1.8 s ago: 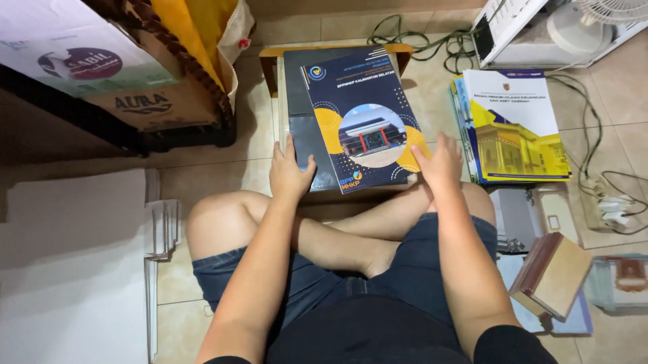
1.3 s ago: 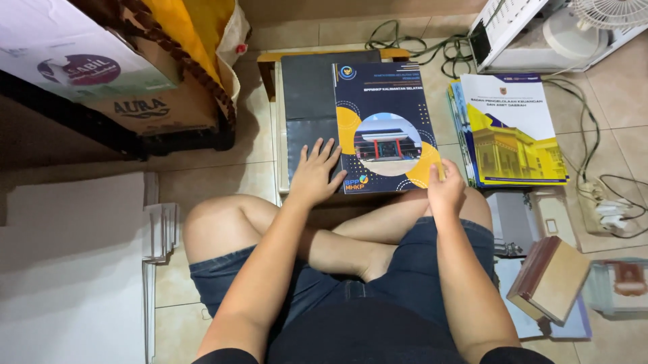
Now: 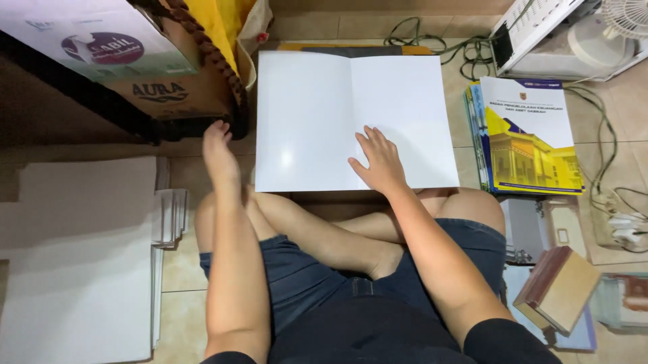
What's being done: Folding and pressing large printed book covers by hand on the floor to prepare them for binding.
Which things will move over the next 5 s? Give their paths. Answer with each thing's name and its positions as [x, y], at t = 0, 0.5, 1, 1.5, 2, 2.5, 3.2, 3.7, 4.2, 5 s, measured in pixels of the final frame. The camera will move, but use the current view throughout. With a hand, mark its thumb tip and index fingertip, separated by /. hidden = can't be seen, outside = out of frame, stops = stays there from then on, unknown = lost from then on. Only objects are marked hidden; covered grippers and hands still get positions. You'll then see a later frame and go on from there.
left hand: [212, 125]/[218, 118] [341, 138]/[336, 118] [340, 136]/[336, 117] [338, 136]/[336, 116] [342, 136]/[337, 117] stops
right hand: [348, 158]/[357, 136] [357, 149]/[353, 131] [353, 157]/[352, 136] [346, 86]/[349, 68] [355, 140]/[354, 120] [358, 136]/[357, 116] [361, 143]/[356, 124] [358, 110]/[356, 89] [361, 157]/[355, 138] [364, 169]/[357, 149]

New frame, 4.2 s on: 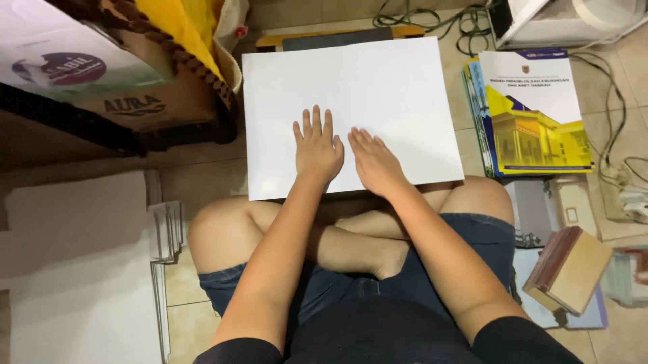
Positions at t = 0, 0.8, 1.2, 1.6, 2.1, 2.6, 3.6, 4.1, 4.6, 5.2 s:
left hand: [337, 139]/[328, 114] [337, 138]/[329, 115] [336, 139]/[328, 116] [337, 137]/[327, 113] [345, 96]/[341, 74] [364, 129]/[357, 106] [360, 138]/[348, 116] [365, 164]/[359, 140] [367, 170]/[358, 146] [366, 156]/[360, 134]
right hand: [358, 156]/[349, 136] [361, 169]/[353, 148] [347, 74]/[345, 53] [364, 136]/[362, 115] [370, 144]/[370, 124] stops

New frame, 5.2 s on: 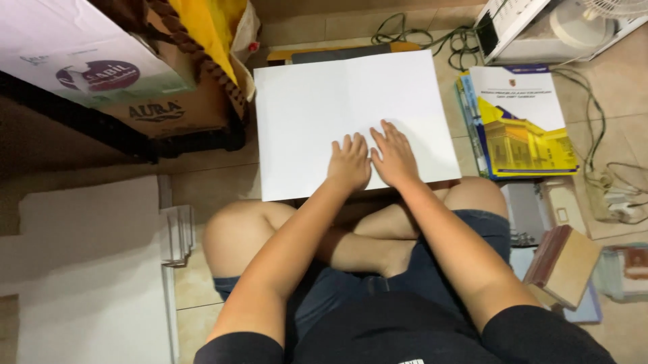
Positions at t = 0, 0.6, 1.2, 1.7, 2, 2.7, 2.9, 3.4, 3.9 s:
dark blue printed book cover with white inside: [353, 122] [356, 117] [358, 118] [359, 115] [348, 121] [345, 127] [347, 126] [351, 126] [350, 138]
left hand: [369, 159]/[363, 140] [358, 163]/[360, 144] [355, 159]/[346, 140] [312, 166]/[317, 172] [288, 177]/[286, 190] [280, 192]/[277, 195] [280, 201]/[277, 200] [310, 220]/[309, 231] [357, 154]/[351, 137]
right hand: [373, 148]/[371, 129] [372, 147]/[371, 128] [372, 149]/[372, 130] [448, 179]/[442, 184] [425, 158]/[423, 163] [422, 178]/[429, 177] [421, 176]/[429, 178] [424, 177]/[435, 172] [436, 183]/[440, 184]

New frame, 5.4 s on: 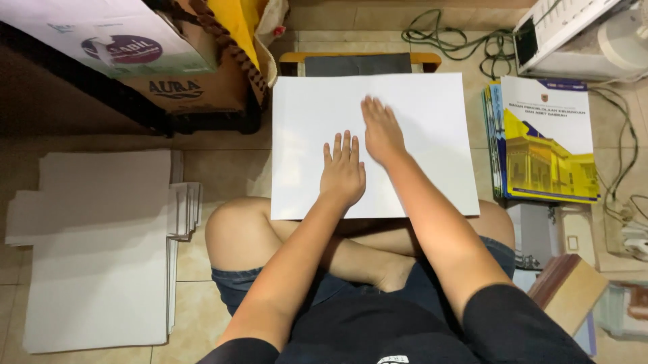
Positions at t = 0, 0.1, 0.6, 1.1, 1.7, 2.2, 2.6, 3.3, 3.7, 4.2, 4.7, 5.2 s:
left hand: [360, 163]/[355, 141] [360, 162]/[354, 140] [363, 166]/[354, 141] [372, 112]/[369, 93] [377, 118]/[371, 98] [381, 176]/[375, 152] [380, 114]/[373, 93] [365, 174]/[358, 151] stops
right hand: [373, 125]/[363, 103] [371, 102]/[363, 81] [394, 159]/[397, 139] [394, 159]/[397, 139] [395, 158]/[398, 139] [396, 159]/[399, 138] [397, 158]/[400, 139] [388, 165]/[394, 144] [374, 174]/[372, 151] [475, 177]/[475, 164] [493, 186]/[512, 179] [512, 184]/[516, 183]

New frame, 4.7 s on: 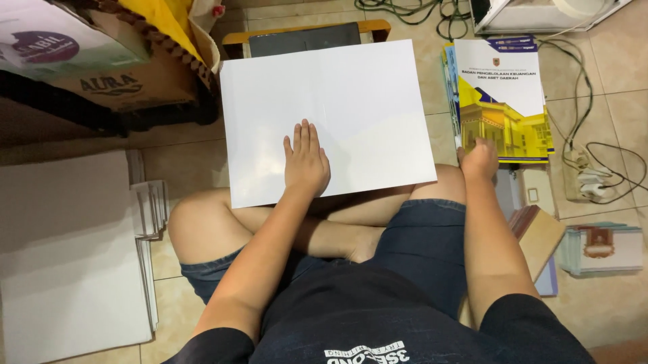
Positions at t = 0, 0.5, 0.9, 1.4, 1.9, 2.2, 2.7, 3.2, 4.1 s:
dark blue printed book cover with white inside: [325, 121] [325, 121] [326, 122] [296, 126] [296, 126] [296, 126] [296, 126] [296, 126] hidden
yellow and white printed book cover: [500, 99] [500, 99] [459, 57] [370, 113] [381, 115] [383, 118] [382, 117] [379, 110] [323, 123]
left hand: [320, 150]/[312, 129] [320, 150]/[312, 129] [320, 149]/[313, 128] [333, 150]/[323, 127] [337, 149]/[330, 129] [339, 149]/[331, 130] [336, 155]/[332, 129] [333, 155]/[331, 129] [289, 126]/[282, 108]
right hand: [459, 148]/[476, 138] [476, 143]/[479, 142] [465, 109]/[459, 113] [376, 157]/[378, 155] [437, 155]/[446, 153] [438, 156]/[443, 145] [440, 155]/[442, 143] [398, 129]/[393, 117] [329, 159]/[331, 134]

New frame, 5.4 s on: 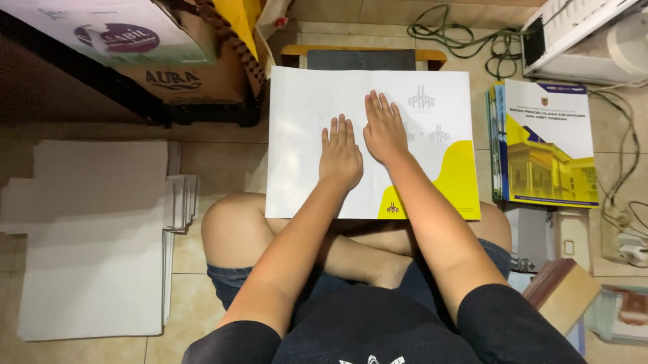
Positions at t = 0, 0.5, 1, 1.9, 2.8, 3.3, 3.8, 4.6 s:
left hand: [354, 146]/[348, 124] [355, 146]/[349, 123] [353, 146]/[347, 124] [354, 145]/[348, 123] [385, 110]/[377, 89] [386, 174]/[378, 152] [389, 107]/[381, 87] [369, 155]/[367, 134]
right hand: [370, 124]/[367, 98] [364, 149]/[367, 126] [362, 129]/[367, 106] [370, 169]/[374, 146] [402, 151]/[411, 129] stops

